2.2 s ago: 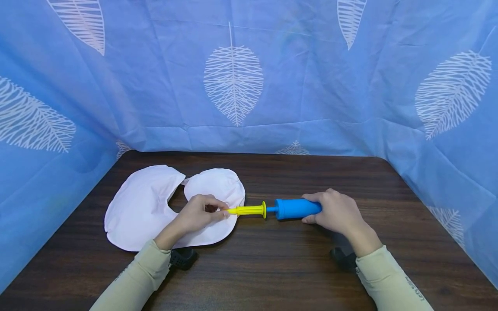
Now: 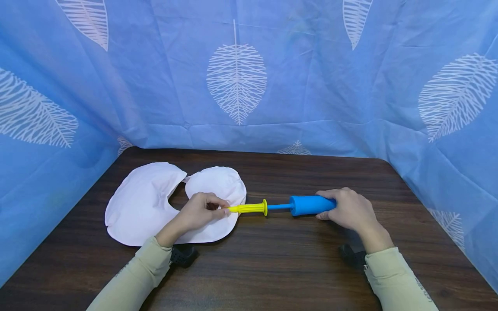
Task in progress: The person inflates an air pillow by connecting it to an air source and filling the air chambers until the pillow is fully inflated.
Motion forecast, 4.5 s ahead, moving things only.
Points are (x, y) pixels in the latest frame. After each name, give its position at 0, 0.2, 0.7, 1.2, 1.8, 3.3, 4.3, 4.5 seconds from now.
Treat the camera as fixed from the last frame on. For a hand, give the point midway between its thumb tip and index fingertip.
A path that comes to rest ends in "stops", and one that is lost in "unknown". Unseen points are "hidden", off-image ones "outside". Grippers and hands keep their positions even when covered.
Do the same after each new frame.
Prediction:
blue and yellow hand pump: (291, 206) (295, 206) (292, 206) (276, 209) (282, 208) (275, 210) (296, 206) (296, 206)
right hand: (322, 205) (331, 204) (326, 204) (300, 208) (308, 207) (299, 209) (333, 205) (333, 206)

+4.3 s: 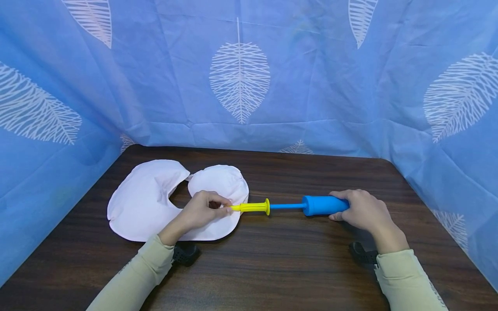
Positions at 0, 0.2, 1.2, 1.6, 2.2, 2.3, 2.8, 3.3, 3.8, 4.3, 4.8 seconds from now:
blue and yellow hand pump: (298, 206) (298, 206) (277, 210) (280, 209) (299, 207) (299, 207) (289, 209) (276, 211) (284, 210) (299, 208) (292, 209)
right hand: (335, 205) (335, 206) (301, 210) (306, 209) (337, 208) (338, 208) (319, 210) (300, 213) (311, 211) (340, 209) (324, 210)

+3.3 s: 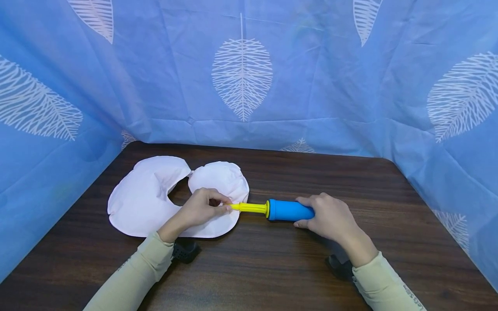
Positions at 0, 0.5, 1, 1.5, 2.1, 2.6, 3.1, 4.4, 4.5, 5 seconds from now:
blue and yellow hand pump: (277, 210) (286, 208) (300, 207) (293, 207) (279, 209) (295, 207) stops
right hand: (301, 211) (313, 210) (341, 208) (325, 209) (303, 209) (328, 207) (329, 208) (327, 206) (333, 205) (329, 208)

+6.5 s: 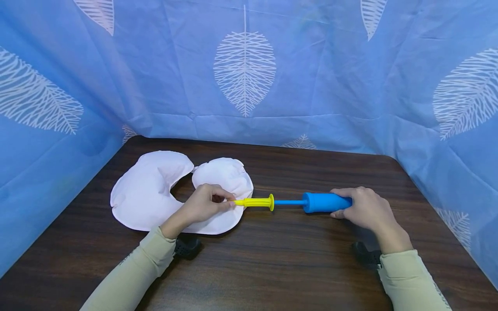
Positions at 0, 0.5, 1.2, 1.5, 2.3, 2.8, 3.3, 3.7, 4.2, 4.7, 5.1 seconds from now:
blue and yellow hand pump: (300, 203) (295, 204) (282, 205) (285, 205) (304, 203) (291, 203) (283, 205) (298, 203) (301, 203) (289, 204) (281, 205)
right hand: (337, 202) (329, 204) (306, 205) (312, 205) (345, 203) (321, 203) (308, 204) (333, 202) (340, 202) (318, 204) (307, 205)

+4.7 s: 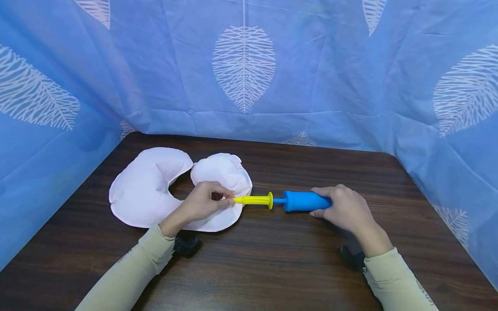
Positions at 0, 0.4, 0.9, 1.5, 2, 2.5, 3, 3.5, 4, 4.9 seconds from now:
blue and yellow hand pump: (288, 201) (280, 202) (293, 201) (302, 200) (292, 200) (281, 202) (295, 201) (308, 201) (304, 201) (284, 202)
right hand: (317, 201) (306, 202) (323, 201) (343, 200) (322, 201) (306, 202) (326, 201) (354, 201) (346, 201) (310, 202)

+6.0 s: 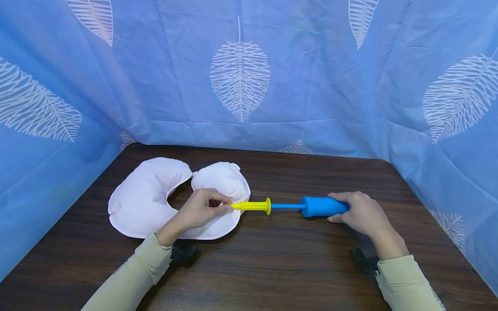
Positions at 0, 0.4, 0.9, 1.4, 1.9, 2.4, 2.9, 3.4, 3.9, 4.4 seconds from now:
blue and yellow hand pump: (297, 206) (279, 209) (287, 208) (302, 206) (296, 207) (281, 209) (294, 207) (303, 207) (294, 207) (281, 209)
right hand: (334, 206) (303, 210) (316, 208) (343, 207) (329, 207) (304, 210) (326, 207) (345, 206) (325, 209) (305, 210)

